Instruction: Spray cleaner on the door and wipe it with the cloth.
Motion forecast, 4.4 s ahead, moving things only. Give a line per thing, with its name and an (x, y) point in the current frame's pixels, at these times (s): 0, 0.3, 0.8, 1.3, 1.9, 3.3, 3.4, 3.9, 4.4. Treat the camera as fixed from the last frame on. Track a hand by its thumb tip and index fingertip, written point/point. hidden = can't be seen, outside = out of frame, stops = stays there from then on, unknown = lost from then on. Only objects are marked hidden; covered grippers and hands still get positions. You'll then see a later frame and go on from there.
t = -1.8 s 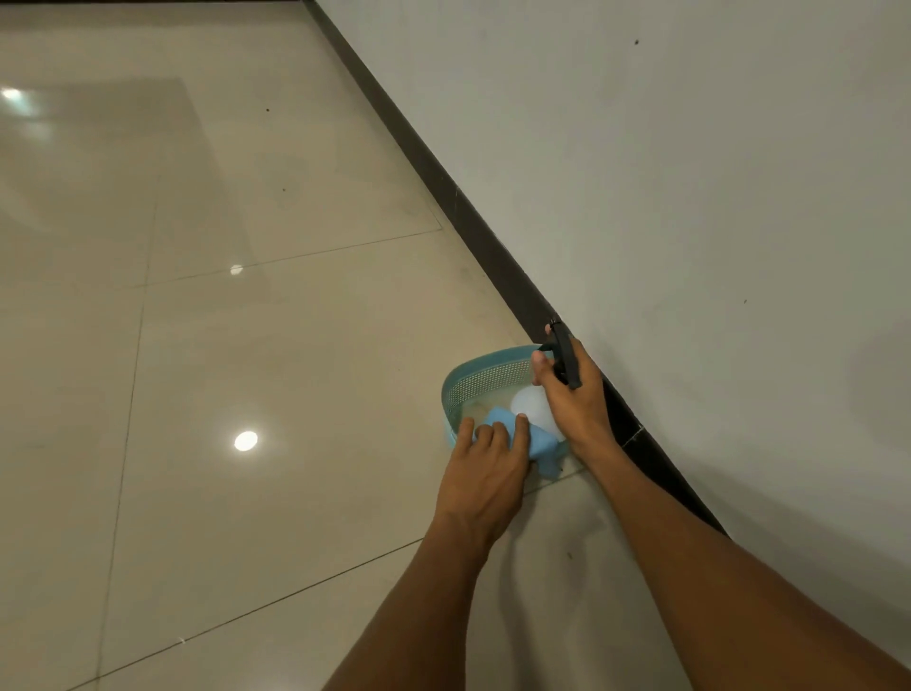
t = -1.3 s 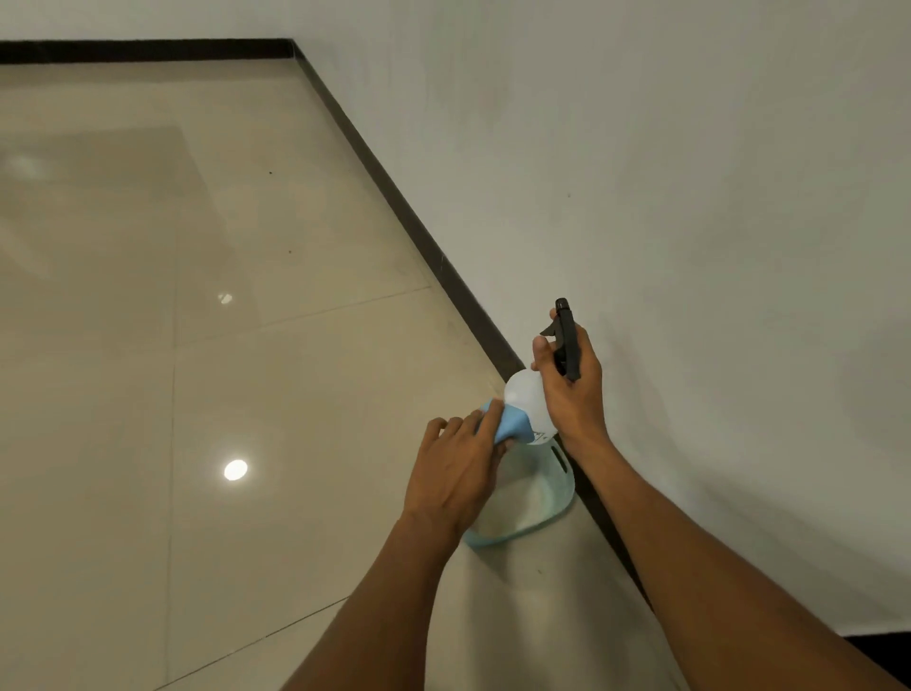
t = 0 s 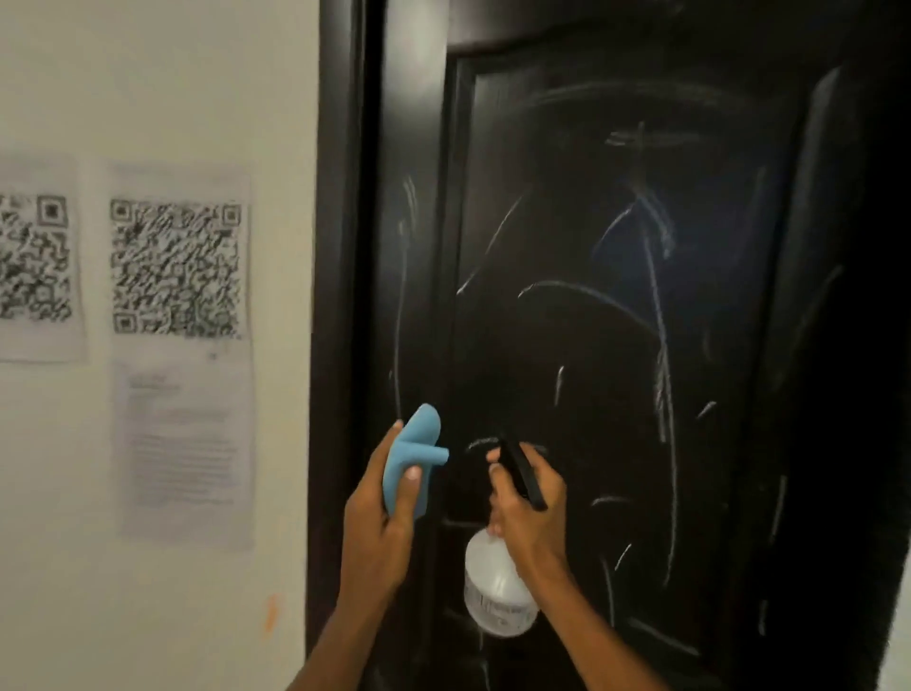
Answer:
white spray bottle with black nozzle: (500, 560) (662, 371) (628, 189) (501, 157) (526, 163) (747, 185) (774, 185) (835, 221) (668, 262)
blue cleaning cloth: (413, 456) (551, 302) (543, 81) (442, 64) (466, 83) (602, 113) (617, 113) (653, 124) (578, 119)
left hand: (417, 467)/(403, 428) (570, 316)/(534, 280) (554, 113)/(531, 48) (457, 91)/(430, 34) (479, 105)/(454, 54) (609, 136)/(592, 86) (626, 135)/(603, 91) (665, 139)/(640, 103) (585, 139)/(568, 91)
right hand: (492, 467)/(485, 466) (648, 262)/(642, 278) (629, 62)/(621, 76) (498, 44)/(489, 59) (521, 38)/(516, 64) (776, 50)/(760, 84) (813, 46)/(795, 77) (883, 86)/(885, 111) (659, 153)/(650, 179)

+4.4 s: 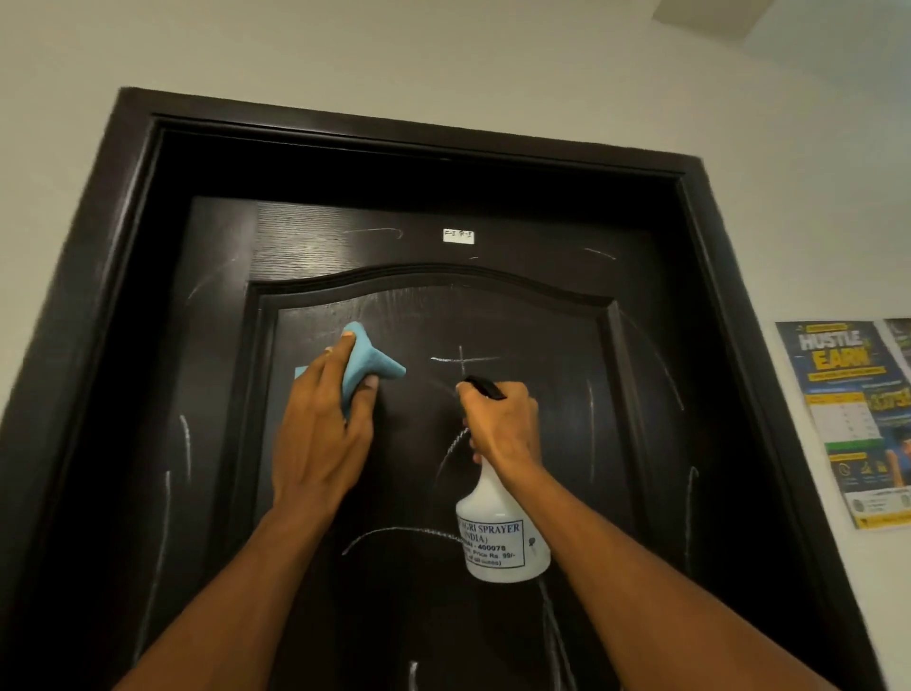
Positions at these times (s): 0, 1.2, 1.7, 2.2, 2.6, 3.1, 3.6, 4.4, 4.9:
white spray bottle with black nozzle: (500, 513) (465, 670) outside outside outside outside hidden hidden hidden
blue cleaning cloth: (359, 362) (234, 478) (472, 473) (483, 537) outside outside outside outside outside
left hand: (369, 382)/(344, 334) (247, 511)/(217, 438) (496, 507)/(447, 441) (501, 567)/(455, 497) outside outside outside outside outside
right hand: (462, 388)/(462, 414) (454, 466)/(445, 519) (756, 486)/(757, 523) (771, 653)/outside outside outside outside outside unknown

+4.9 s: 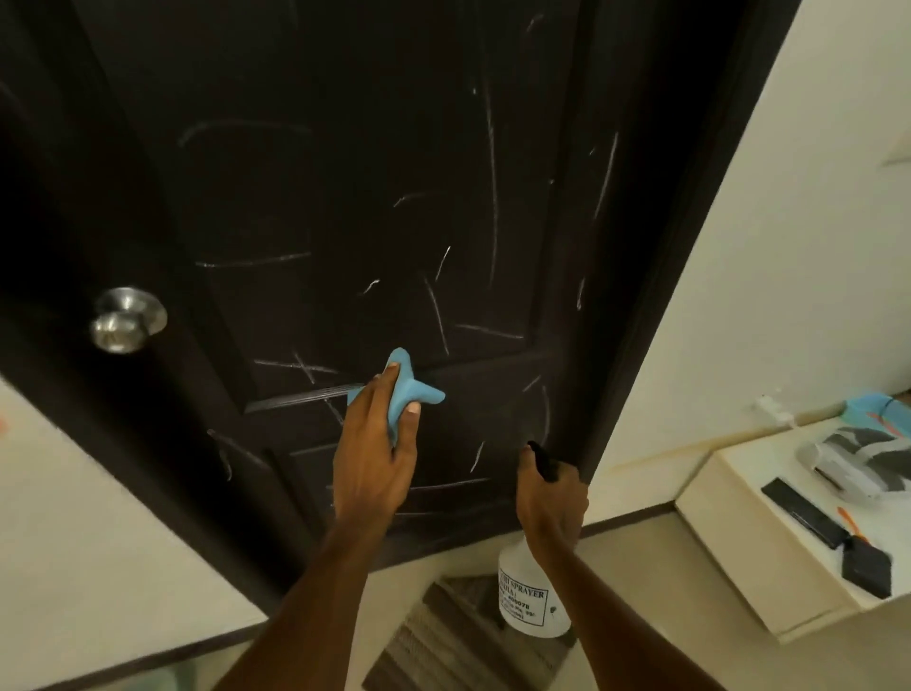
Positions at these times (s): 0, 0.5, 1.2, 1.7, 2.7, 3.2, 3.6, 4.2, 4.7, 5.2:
white spray bottle with black nozzle: (528, 573) outside outside outside outside outside (435, 682) (500, 636) (450, 593) (254, 372)
blue cleaning cloth: (404, 388) (266, 478) (213, 549) (343, 533) (369, 585) (306, 621) (351, 614) (391, 508) (326, 313) outside
left hand: (413, 404)/(391, 367) (278, 497)/(248, 460) (225, 575)/(197, 536) (350, 553)/(330, 514) (376, 599)/(359, 572) (314, 633)/(292, 611) (357, 626)/(340, 601) (397, 526)/(381, 490) (337, 342)/(305, 283) outside
right hand: (529, 447)/(530, 466) (342, 558)/(356, 570) (343, 612)/(345, 636) (497, 576)/(493, 599) (429, 616)/(431, 633) (342, 655)/(348, 660) (431, 611)/(435, 617) (512, 545)/(507, 562) (418, 466)/(419, 485) (191, 124)/(220, 202)

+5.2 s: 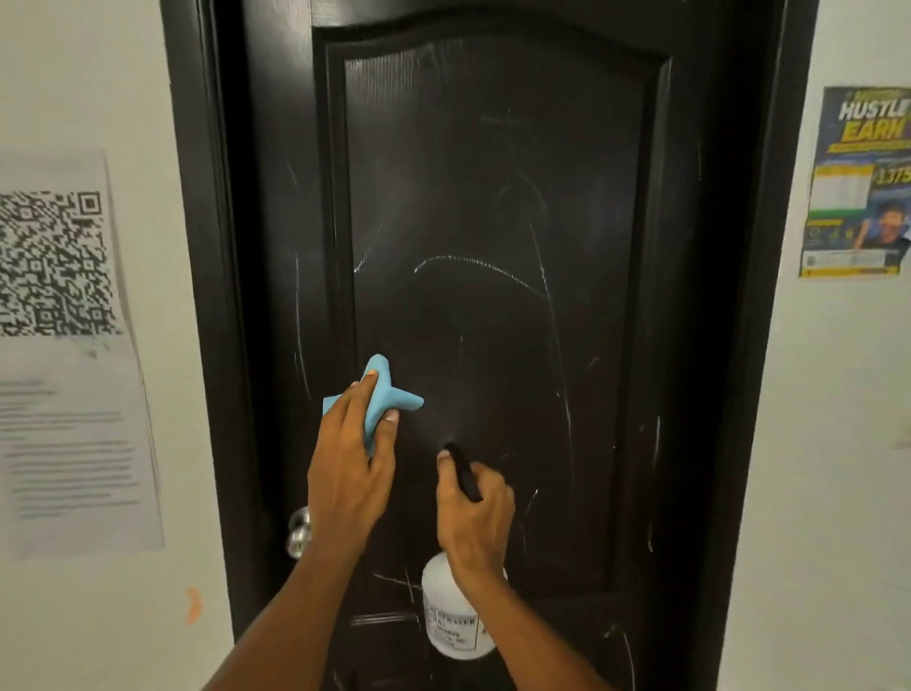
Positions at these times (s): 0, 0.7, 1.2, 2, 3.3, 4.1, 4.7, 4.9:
white spray bottle with black nozzle: (453, 587) (674, 344) (603, 239) (377, 162) (453, 111) (517, 108) (483, 102) (512, 110)
blue cleaning cloth: (382, 396) (489, 270) (465, 231) (282, 106) outside outside outside outside
left hand: (389, 419)/(366, 380) (500, 298)/(478, 254) (481, 253)/(455, 226) (297, 127)/(270, 81) outside outside (320, 8)/outside outside
right hand: (446, 452)/(442, 482) (692, 202)/(674, 240) (608, 90)/(592, 147) (353, 17)/(350, 70) outside/(410, 24) outside/(488, 12) outside/(446, 6) outside/(477, 13)

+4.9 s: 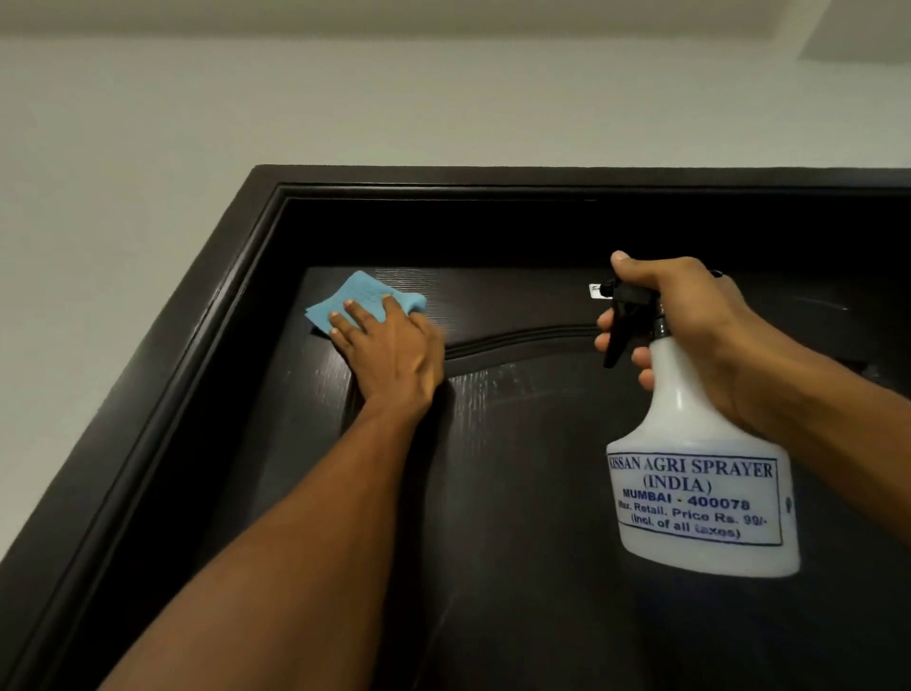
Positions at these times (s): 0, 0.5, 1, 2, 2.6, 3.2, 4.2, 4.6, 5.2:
white spray bottle with black nozzle: (692, 446) outside outside outside outside outside outside outside (846, 577)
blue cleaning cloth: (363, 306) (619, 285) (706, 289) (610, 282) (902, 288) (650, 280) outside (839, 404) (357, 374)
left hand: (409, 314)/(381, 298) (663, 301)/(638, 281) (693, 297)/(662, 306) (661, 313)/(633, 282) outside (674, 312)/(661, 297) outside (859, 471)/(865, 422) (380, 423)/(382, 398)
right hand: (617, 253)/(598, 316) (837, 254)/(811, 331) outside outside outside outside outside outside (697, 305)/(678, 391)

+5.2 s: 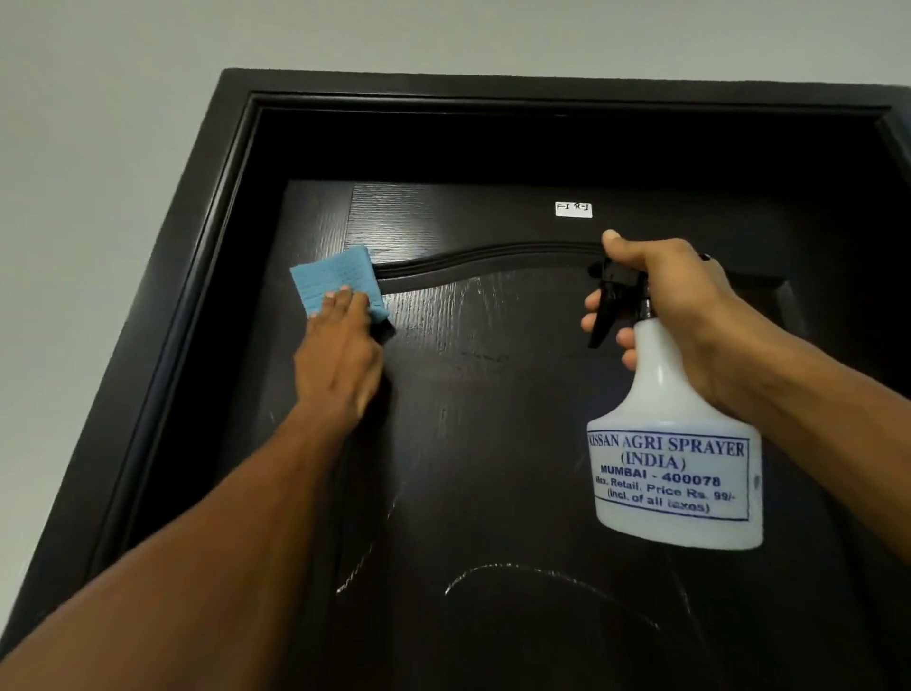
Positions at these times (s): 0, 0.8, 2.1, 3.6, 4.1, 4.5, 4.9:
white spray bottle with black nozzle: (669, 425) (734, 407) (460, 443) outside outside outside (618, 681)
blue cleaning cloth: (339, 285) (573, 293) (259, 407) (332, 419) (719, 440) (698, 471) (356, 492)
left hand: (360, 326)/(362, 306) (559, 351)/(587, 311) (254, 486)/(271, 406) (358, 472)/(330, 406) (750, 494)/(742, 428) (673, 513)/(705, 475) (319, 575)/(360, 485)
right hand: (605, 232)/(586, 301) (676, 217)/(643, 293) (417, 276)/(401, 311) (503, 461)/(489, 505) (836, 471)/(809, 515) (840, 473)/(822, 514) (555, 468)/(540, 508)

